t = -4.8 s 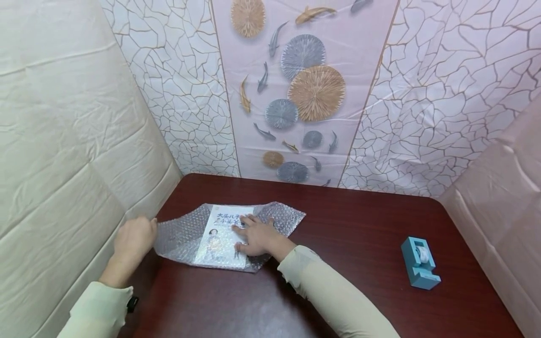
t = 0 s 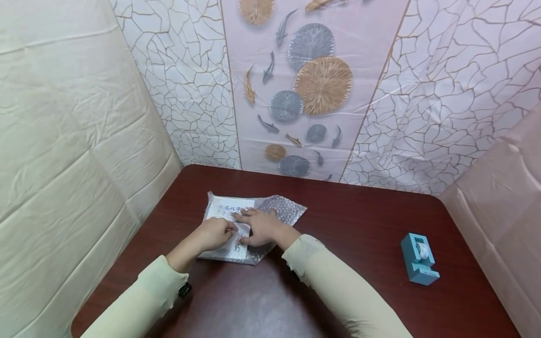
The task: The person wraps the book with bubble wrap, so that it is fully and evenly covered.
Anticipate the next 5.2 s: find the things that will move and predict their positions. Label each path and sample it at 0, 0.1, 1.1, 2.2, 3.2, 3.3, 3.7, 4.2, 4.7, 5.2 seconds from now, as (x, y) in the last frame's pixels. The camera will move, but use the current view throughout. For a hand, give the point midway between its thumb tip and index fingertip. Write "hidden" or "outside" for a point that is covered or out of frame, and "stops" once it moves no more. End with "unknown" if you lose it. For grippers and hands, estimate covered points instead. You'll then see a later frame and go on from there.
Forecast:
left hand: (242, 231) (240, 233) (229, 224) (231, 223) (239, 217) (239, 217) (239, 218) (250, 220) (254, 220) (255, 221)
right hand: (242, 226) (244, 224) (243, 231) (242, 229) (275, 214) (285, 211) (305, 210) (303, 203) (290, 196) (273, 192)

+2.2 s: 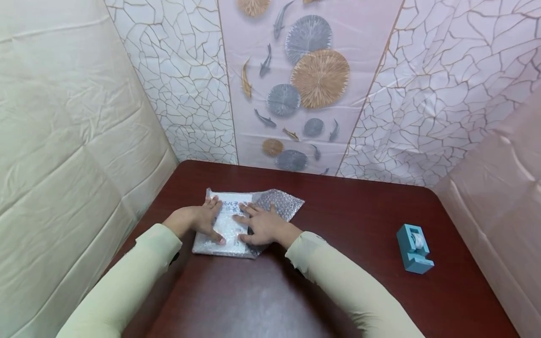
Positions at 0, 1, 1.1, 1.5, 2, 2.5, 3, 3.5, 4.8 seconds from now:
clear bubble wrap sheet: (237, 224) (241, 222) (242, 222) (243, 222) (244, 222) (246, 223) (242, 223) (235, 224) (226, 226)
left hand: (230, 219) (237, 213) (237, 213) (237, 213) (248, 215) (252, 215) (253, 216) (240, 224) (240, 208)
right hand: (241, 224) (273, 209) (283, 205) (303, 205) (300, 197) (288, 191) (272, 187) (256, 190) (238, 203)

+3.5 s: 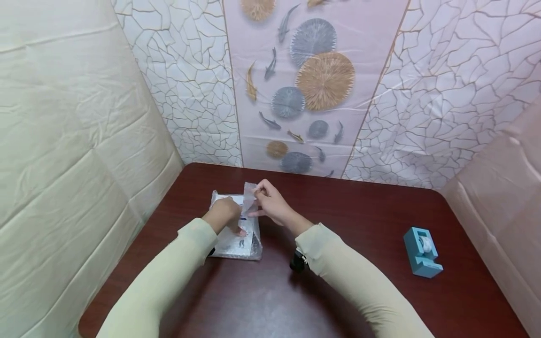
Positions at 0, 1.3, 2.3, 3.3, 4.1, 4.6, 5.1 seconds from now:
clear bubble wrap sheet: (240, 226) (231, 228) stops
left hand: (245, 226) (245, 210) (237, 217) (237, 217) (236, 213) (232, 210) (229, 210)
right hand: (261, 192) (243, 206) (242, 210) (249, 210) (248, 216) stops

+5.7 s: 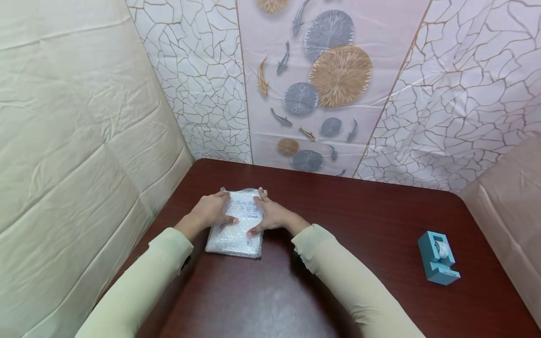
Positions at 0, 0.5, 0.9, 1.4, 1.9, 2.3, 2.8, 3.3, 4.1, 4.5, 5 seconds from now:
left hand: (239, 207) (244, 208) (245, 208) (244, 208) (244, 210) (241, 221) stops

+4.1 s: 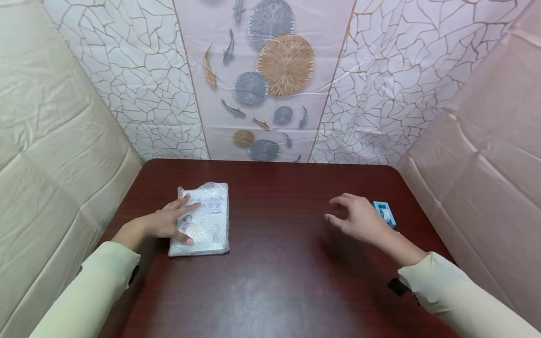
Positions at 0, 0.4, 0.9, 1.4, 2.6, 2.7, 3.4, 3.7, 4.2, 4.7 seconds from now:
right hand: (332, 210) (366, 215) (394, 227) (398, 231) (393, 229) (393, 229) (393, 229) (393, 230) (392, 233) (392, 236)

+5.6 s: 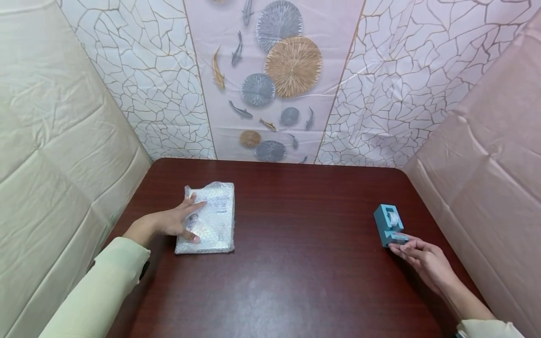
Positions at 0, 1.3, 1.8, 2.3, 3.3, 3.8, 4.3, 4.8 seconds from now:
piece of clear tape: hidden hidden hidden hidden (402, 259) (402, 254) (406, 244) (406, 238)
right hand: (404, 248) (402, 247) (399, 247) (397, 248) (400, 250) (402, 245) (406, 239) (408, 235)

